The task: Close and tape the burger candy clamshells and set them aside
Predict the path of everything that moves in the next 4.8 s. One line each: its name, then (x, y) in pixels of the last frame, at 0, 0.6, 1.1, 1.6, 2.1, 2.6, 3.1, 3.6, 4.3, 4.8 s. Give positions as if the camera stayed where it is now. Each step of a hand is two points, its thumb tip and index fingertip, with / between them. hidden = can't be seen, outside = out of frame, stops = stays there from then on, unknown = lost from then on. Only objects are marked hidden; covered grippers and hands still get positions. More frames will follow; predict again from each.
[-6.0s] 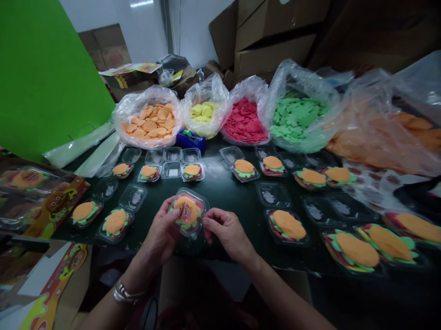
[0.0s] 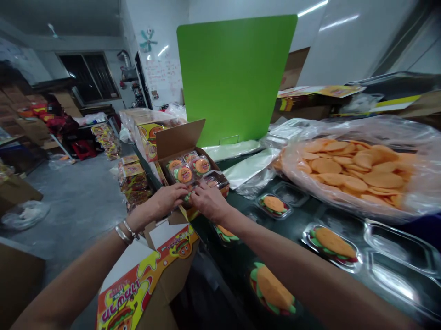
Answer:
burger candy clamshell: (274, 290) (274, 290) (274, 290) (274, 290) (274, 290) outside hidden hidden hidden hidden
left hand: (182, 200)/(190, 197) (189, 209)/(190, 201) (187, 213)/(191, 203) (191, 209)/(197, 196) (253, 266)/(252, 249) outside unknown
right hand: (195, 198)/(191, 197) (220, 196)/(210, 185) (226, 198)/(215, 185) (233, 197)/(223, 184) outside outside unknown

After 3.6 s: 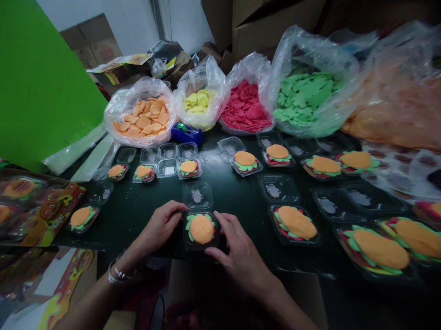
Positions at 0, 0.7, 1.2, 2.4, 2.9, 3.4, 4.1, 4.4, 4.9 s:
left hand: (181, 214)/(190, 213) (176, 231)/(191, 224) (183, 192)/(185, 183) (184, 237)/(209, 223) (195, 252)/(210, 228) (191, 238)/(196, 208) (188, 209)/(189, 211) (195, 209)/(189, 212) (200, 223)/(199, 206)
right hand: (211, 244)/(211, 215) (212, 244)/(210, 219) (213, 247)/(216, 216) (207, 239)/(216, 206) (203, 241)/(200, 208) stops

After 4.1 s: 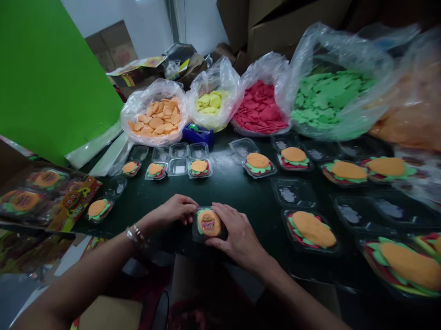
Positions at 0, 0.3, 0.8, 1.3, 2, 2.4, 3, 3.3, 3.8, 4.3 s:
burger candy clamshell: (209, 224) (210, 224) (208, 223) (211, 226) (208, 225) (207, 227) (210, 231) (210, 234) (216, 244) (217, 244)
left hand: (197, 208)/(198, 210) (205, 208)/(198, 210) (209, 222)/(208, 206) (208, 226)/(210, 212) (204, 225)/(206, 212) (205, 225)/(205, 212) (210, 231)/(209, 214) (194, 236)/(193, 233) (209, 254)/(202, 262) (210, 235)/(210, 228)
right hand: (210, 240)/(210, 209) (210, 241)/(211, 209) (209, 243)/(210, 210) (218, 211)/(224, 219) (212, 209)/(221, 216) (219, 239)/(222, 251) (214, 248)/(204, 216) (213, 249)/(206, 216) (219, 261)/(209, 227) (223, 265)/(213, 221)

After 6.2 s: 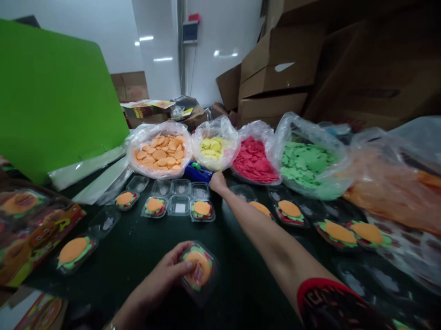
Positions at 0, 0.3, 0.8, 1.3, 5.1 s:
burger candy clamshell: (198, 270) (194, 259) (203, 274) (227, 309) (39, 204)
burger candy clamshell: (75, 252) (75, 252) (75, 252) (75, 252) (102, 260)
left hand: (195, 260)/(197, 243) (195, 255)/(196, 242) (204, 275)/(199, 246) (219, 298)/(230, 287) (102, 243)/(105, 235)
right hand: (205, 171)/(207, 169) (215, 216)/(216, 225) (222, 291)/(230, 307) outside/(233, 321) unknown

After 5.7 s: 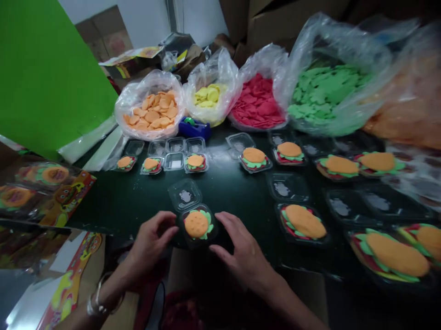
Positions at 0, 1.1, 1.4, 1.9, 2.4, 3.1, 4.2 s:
left hand: (176, 225)/(176, 218) (191, 232)/(191, 224) (190, 226)/(191, 211) (180, 187)/(177, 177) (176, 196)/(184, 187) (184, 237)/(189, 214) (178, 235)/(196, 214)
right hand: (215, 240)/(213, 214) (209, 227)/(202, 220) (207, 227)/(202, 225) (204, 239)/(201, 204) (193, 239)/(203, 201) (193, 237)/(197, 205) (193, 237)/(198, 208)

